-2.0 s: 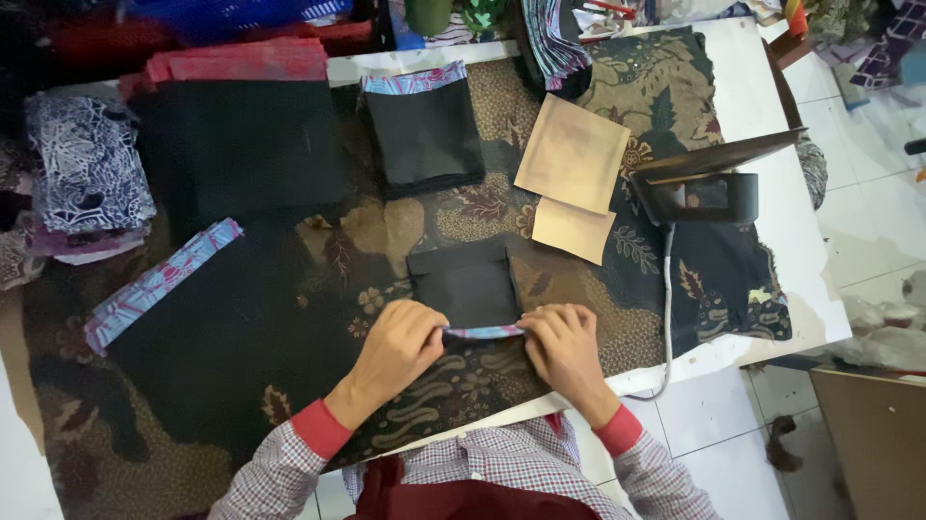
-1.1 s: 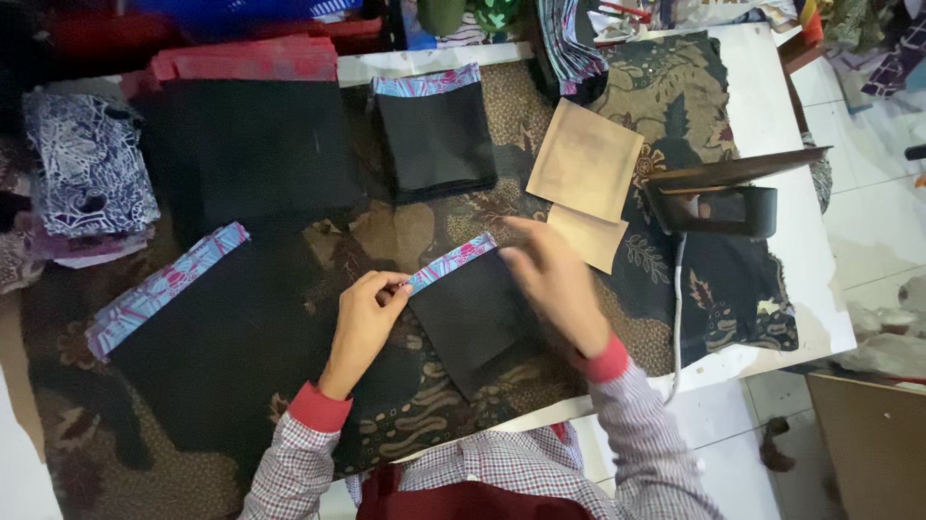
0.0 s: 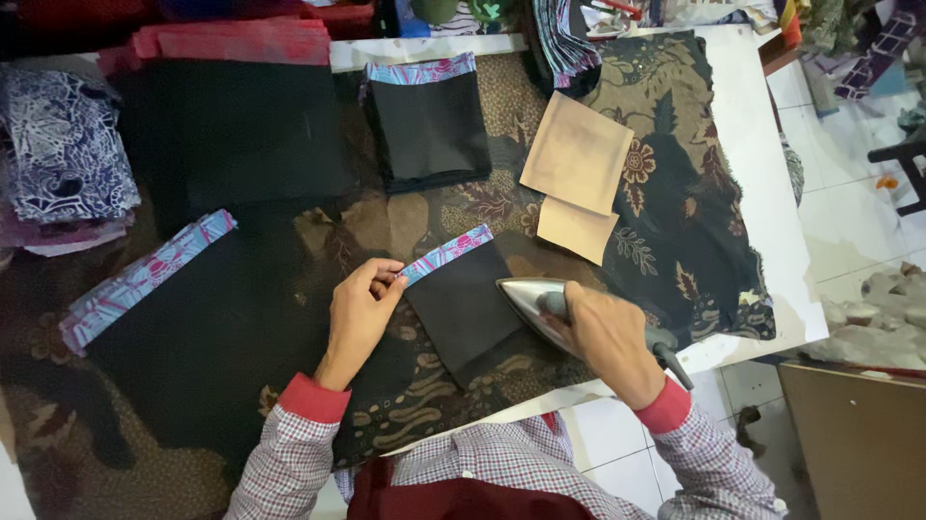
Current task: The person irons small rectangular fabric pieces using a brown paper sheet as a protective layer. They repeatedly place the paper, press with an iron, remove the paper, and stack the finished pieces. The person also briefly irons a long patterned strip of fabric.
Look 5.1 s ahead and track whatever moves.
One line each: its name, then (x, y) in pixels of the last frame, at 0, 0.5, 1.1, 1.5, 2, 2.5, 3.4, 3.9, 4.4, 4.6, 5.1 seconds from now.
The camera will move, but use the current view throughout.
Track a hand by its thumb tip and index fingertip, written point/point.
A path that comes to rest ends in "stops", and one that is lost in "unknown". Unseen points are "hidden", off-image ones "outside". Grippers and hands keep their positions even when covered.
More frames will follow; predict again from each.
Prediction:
black fabric piece with blue patterned trim: (467, 306) (469, 302) (466, 297) (463, 295) (446, 147) (422, 95) stops
clothes iron: (579, 324) (640, 348) (704, 152) stops
left hand: (403, 280)/(396, 266) (405, 278)/(398, 263) (405, 278)/(395, 255) (400, 272)/(393, 248) (377, 112)/(369, 88) (365, 41)/(352, 24) (396, 159)/(388, 138) (389, 139)/(393, 128) (425, 153)/(404, 119) (418, 131)/(411, 116) (397, 154)/(397, 148)
right hand: (542, 314)/(575, 305) (609, 335)/(612, 309) (697, 210)/(709, 211) (475, 224)/(482, 215) (493, 86)/(489, 92) (462, 33)/(466, 32) (486, 142)/(489, 133) (489, 122)/(482, 111) (486, 107)/(481, 104) (487, 91)/(482, 88) (500, 146)/(485, 133)

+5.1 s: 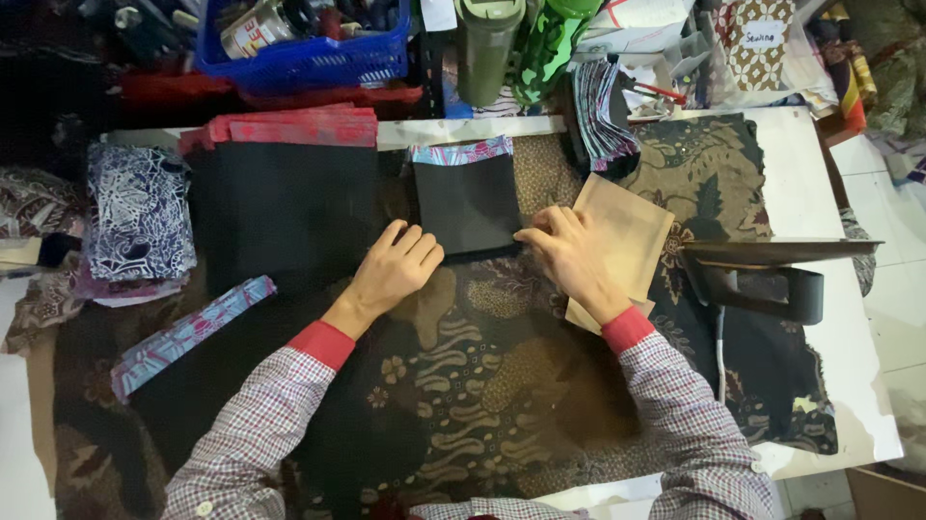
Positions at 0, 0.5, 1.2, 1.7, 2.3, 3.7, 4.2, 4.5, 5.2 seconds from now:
black fabric piece with blue patterned trim: (217, 381) (217, 381) (217, 381) (232, 366) (233, 356) (472, 378) stops
large brown paper sheet: (624, 231) (624, 231) (624, 231) (624, 231) (612, 222) (550, 343) (569, 335) (579, 330) (471, 388)
left hand: (430, 256)/(431, 251) (444, 195)/(444, 153) (263, 298)/(257, 282) (201, 330)/(192, 327) (231, 344)/(229, 325) (410, 394)/(403, 379) (453, 401)/(448, 390) (415, 503)/(409, 496) (385, 448)/(381, 411)
right hand: (534, 247)/(518, 235) (464, 199)/(466, 154) (567, 310)/(573, 272) (602, 343)/(618, 315) (621, 273)/(621, 253) (600, 404)/(595, 391) (624, 402)/(618, 384) (632, 397)/(625, 379) (524, 434)/(505, 414)

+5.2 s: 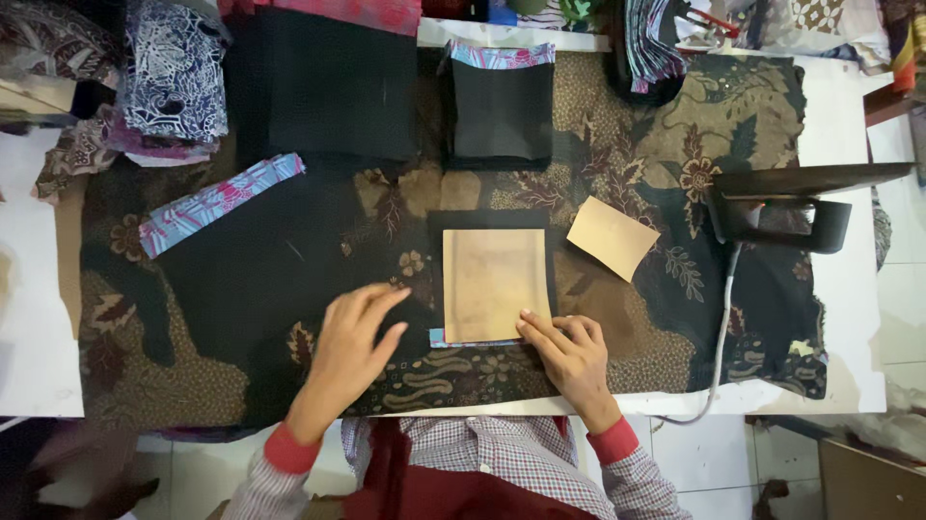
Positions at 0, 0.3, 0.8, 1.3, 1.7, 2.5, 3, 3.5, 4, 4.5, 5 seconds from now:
left hand: (403, 327)/(403, 293) (455, 335)/(457, 270) (457, 345)/(458, 273) (456, 347)/(458, 275) (452, 340)/(456, 276) (450, 344)/(455, 278) (452, 344)/(456, 278) (452, 343)/(457, 279) (451, 344)/(456, 280) (452, 341)/(456, 284) (509, 335)/(540, 283)
right hand: (536, 341)/(522, 318) (539, 346)/(525, 321) (549, 325)/(549, 298) (548, 326)/(549, 303) (549, 327)/(548, 302) (548, 330)/(548, 305) (550, 327)/(550, 304) (549, 329)/(551, 304) (546, 329)/(548, 304) (549, 329)/(551, 305) (558, 334)/(574, 301)

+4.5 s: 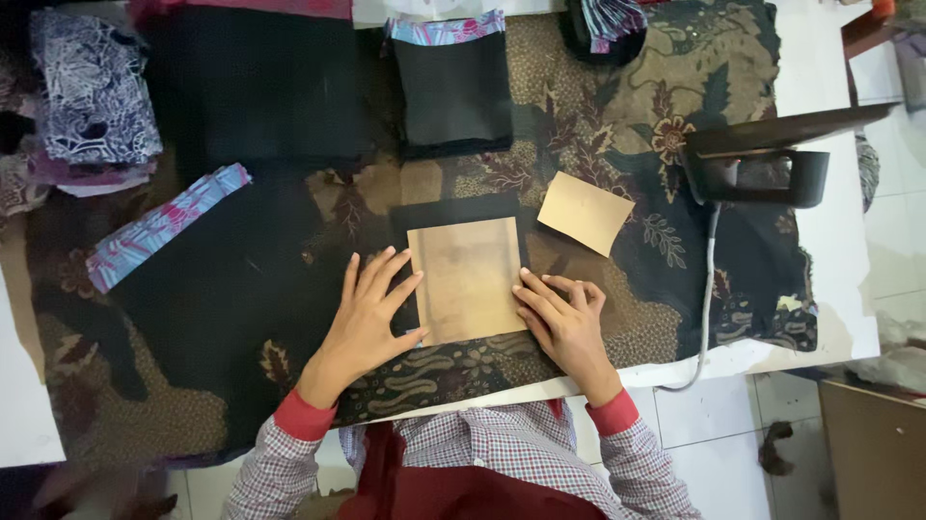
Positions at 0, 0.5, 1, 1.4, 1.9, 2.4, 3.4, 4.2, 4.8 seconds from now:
clothes iron: (767, 159) (767, 159) (767, 159) (767, 159) (767, 159) (767, 159) (611, 328) (570, 342) (551, 332)
left hand: (422, 335)/(418, 276) (481, 320)/(507, 264) (483, 323)/(505, 266) (483, 320)/(507, 263) (484, 321)/(524, 255) (489, 303)/(527, 269) (485, 313)/(520, 269) stops
right hand: (519, 311)/(519, 287) (528, 316)/(541, 279) (518, 319)/(545, 291) (524, 316)/(540, 306) (517, 319)/(532, 304) (502, 348)/(522, 305) (625, 304)/(646, 300) (576, 329)/(601, 322) (557, 314)/(590, 323)

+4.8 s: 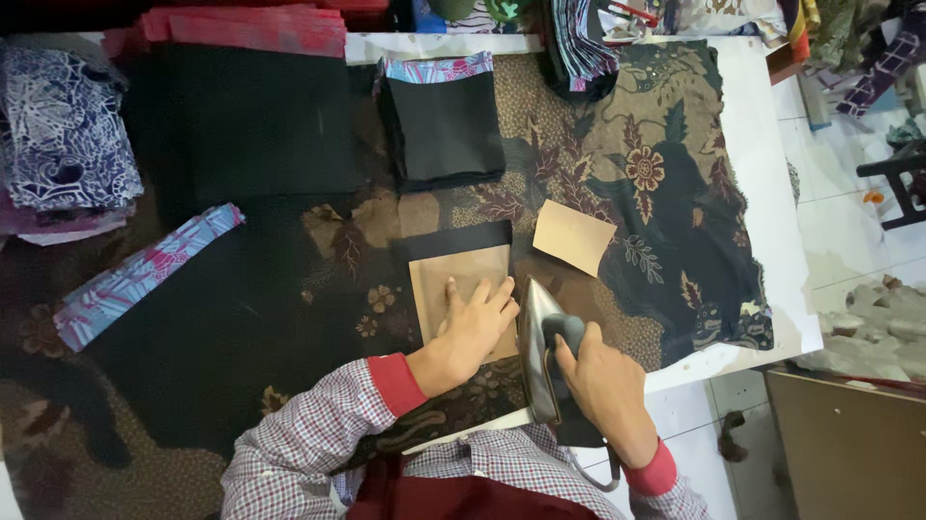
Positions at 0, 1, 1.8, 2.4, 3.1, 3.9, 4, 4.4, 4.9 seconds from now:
clothes iron: (557, 358) (530, 290) (545, 332) (747, 234) (713, 211) stops
small brown paper sheet: (573, 237) (573, 237) (573, 237) (573, 237) (568, 223) (494, 236) (488, 229) (587, 196) (593, 203)
left hand: (487, 341)/(511, 302) (469, 322)/(484, 281) (475, 305)/(503, 262) (480, 299)/(509, 270) (480, 300)/(501, 271) (470, 331)/(468, 297) (469, 331)/(467, 298) (433, 338)/(435, 302) (383, 342)/(381, 320)
right hand: (558, 340)/(588, 346) (528, 271)/(559, 274) (537, 312)/(565, 308) (735, 260)/(748, 241) (568, 249)/(560, 216) (514, 252)/(483, 233) (510, 244)/(480, 225) (557, 239)/(563, 204) (447, 351)/(429, 291)

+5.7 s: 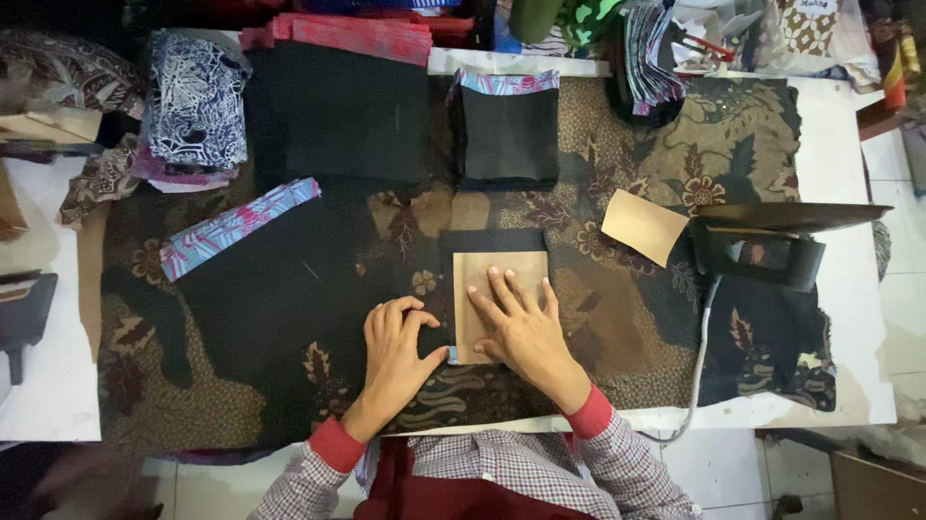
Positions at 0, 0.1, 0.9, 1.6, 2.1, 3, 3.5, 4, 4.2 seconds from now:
clothes iron: (770, 243) (770, 243) (770, 243) (771, 227) (537, 420) (494, 375) (495, 353) (486, 327) (486, 320)
black fabric piece with blue patterned trim: (495, 296) (496, 297) (504, 294) (509, 298) (507, 297) (507, 296) (512, 288) stops
left hand: (445, 350)/(431, 321) (446, 350)/(436, 326) (461, 347)/(468, 297) (461, 352)/(469, 304) (461, 348)/(469, 303) (454, 289)/(467, 293) (472, 259)/(471, 263) (463, 240)/(463, 248) (473, 231)/(473, 232)
right hand: (480, 351)/(472, 289) (479, 351)/(472, 289) (481, 347)/(483, 293) (757, 251)/(779, 239) (529, 416)/(556, 390) (488, 364)/(519, 358) (488, 342)/(518, 339) (482, 320)/(512, 318) (481, 312)/(510, 311)

